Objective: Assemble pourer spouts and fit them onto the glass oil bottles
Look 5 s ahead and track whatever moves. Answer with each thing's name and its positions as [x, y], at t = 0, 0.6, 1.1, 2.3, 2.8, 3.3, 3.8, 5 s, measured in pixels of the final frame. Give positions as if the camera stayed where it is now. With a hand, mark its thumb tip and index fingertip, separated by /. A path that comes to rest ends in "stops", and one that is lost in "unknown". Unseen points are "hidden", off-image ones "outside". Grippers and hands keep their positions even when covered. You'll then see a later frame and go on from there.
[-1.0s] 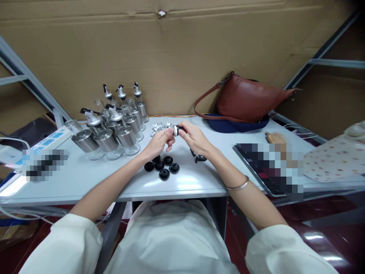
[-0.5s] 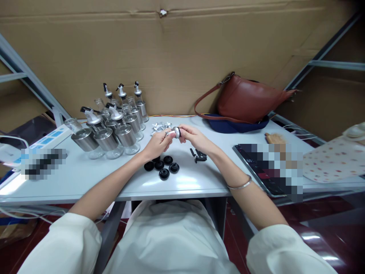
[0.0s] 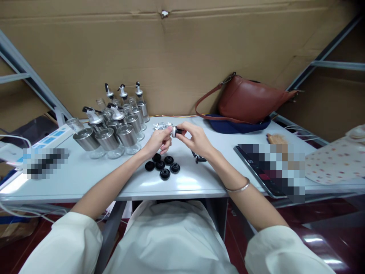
black round stopper: [179, 132] [176, 130] [175, 131] [169, 138] [169, 141] stops
left hand: [174, 125]/[162, 141] [172, 126]/[167, 124] [171, 126]/[168, 121] [175, 140]/[175, 125] [176, 133]/[175, 132] stops
right hand: [176, 133]/[175, 133] [177, 132]/[174, 132] [176, 132]/[178, 138] [204, 137]/[202, 136] [195, 127]/[195, 126] [201, 138]/[201, 137] [203, 135]/[202, 135] [204, 136]/[198, 135]

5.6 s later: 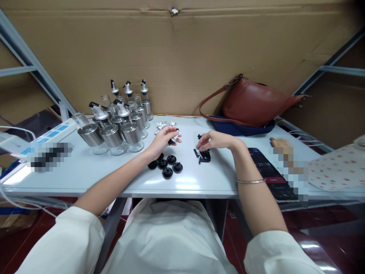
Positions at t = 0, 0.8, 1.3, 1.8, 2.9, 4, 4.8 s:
silver pourer spout: [174, 138] [179, 145] [180, 145] [178, 144] [175, 137] [207, 111] [196, 98]
black round stopper: [172, 142] [174, 148] [174, 148] [174, 147] [172, 142] [202, 116] [194, 108]
black flip lever: hidden [186, 142] [187, 141] [185, 139] [180, 134] [213, 105] [197, 89]
glass oil bottle with steel sleeve: [138, 121] [138, 121] [138, 121] [138, 121] [138, 121] [156, 106] [183, 136]
left hand: [180, 132]/[176, 131] [187, 139]/[185, 133] [187, 140]/[185, 136] [186, 138]/[180, 135] [177, 126]/[173, 130] [156, 92]/[159, 89] [187, 127]/[184, 100]
right hand: [199, 150]/[198, 149] [186, 137]/[187, 136] [183, 135]/[187, 137] [185, 144]/[185, 136] [178, 141]/[177, 127] [210, 106]/[209, 100] [198, 105]/[194, 101]

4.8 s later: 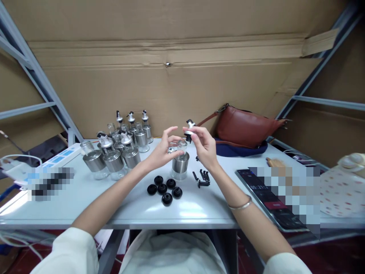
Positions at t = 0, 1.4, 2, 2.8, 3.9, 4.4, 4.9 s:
silver pourer spout: [189, 129] [183, 141] [181, 144] [170, 140] [144, 133] [135, 129] [135, 129]
black round stopper: [188, 137] [182, 147] [181, 149] [170, 145] hidden hidden hidden
black flip lever: [190, 123] [184, 132] [182, 135] [169, 133] [142, 126] [133, 123] [133, 123]
glass oil bottle with steel sleeve: [180, 162] [180, 167] [179, 166] [170, 161] [147, 149] [139, 146] [139, 146]
left hand: [184, 154]/[180, 130] [182, 158]/[181, 141] [182, 157]/[176, 146] [172, 150]/[168, 139] [155, 159]/[157, 162] [153, 157]/[153, 159] [167, 157]/[171, 152]
right hand: [192, 135]/[188, 131] [182, 154]/[181, 142] [181, 152]/[178, 146] [177, 155]/[172, 142] [181, 150]/[178, 151] stops

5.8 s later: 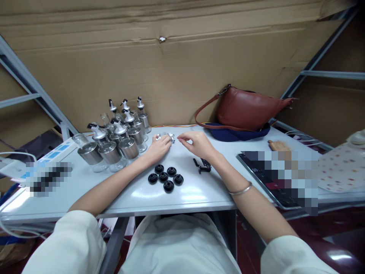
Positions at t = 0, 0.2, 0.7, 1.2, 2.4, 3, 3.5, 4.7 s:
silver pourer spout: hidden [170, 145] [176, 144] [178, 146] [177, 150] stops
left hand: [168, 146]/[170, 146] [168, 145]/[170, 146] [174, 147]/[174, 145] [181, 151]/[176, 144] [179, 152]/[176, 149] [179, 150]/[177, 150] stops
right hand: [180, 140]/[176, 140] [181, 139]/[177, 140] [180, 143]/[176, 141] [180, 145]/[178, 144] [199, 135]/[197, 137] [198, 141]/[198, 142] [197, 138]/[196, 138] [183, 132]/[187, 136]

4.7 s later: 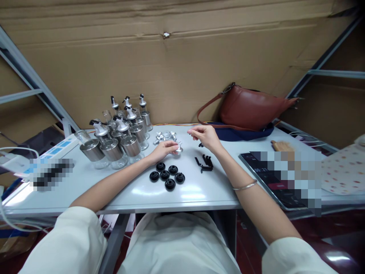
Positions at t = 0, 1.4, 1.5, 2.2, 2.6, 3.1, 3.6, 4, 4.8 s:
small black plug: [189, 132] [183, 141] stops
right hand: [186, 130]/[190, 135] [182, 143]/[185, 140] [183, 144]/[185, 141] [182, 144]/[184, 142] [185, 139]/[183, 138] [182, 141]/[180, 141] [182, 142]/[181, 143] stops

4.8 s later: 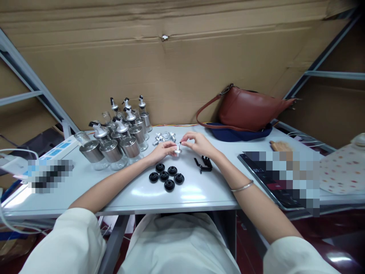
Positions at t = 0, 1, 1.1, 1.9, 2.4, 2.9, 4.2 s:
silver pourer spout: [177, 150] [179, 147] [179, 146] [179, 146] [180, 145] [183, 141] [185, 135]
black round stopper: [160, 167] [160, 167] [160, 167] [160, 167] [168, 163] [179, 151] [173, 142]
left hand: [179, 148]/[178, 149] [171, 158]/[170, 151] [163, 164]/[167, 160] [157, 165]/[158, 167] [165, 159]/[165, 162] [177, 149]/[175, 151] [172, 142]/[171, 144]
right hand: [180, 144]/[180, 144] [179, 142]/[181, 146] [179, 142]/[180, 146] [179, 142]/[179, 145] [181, 141]/[181, 144] [184, 137]/[184, 140] [186, 132]/[188, 133]

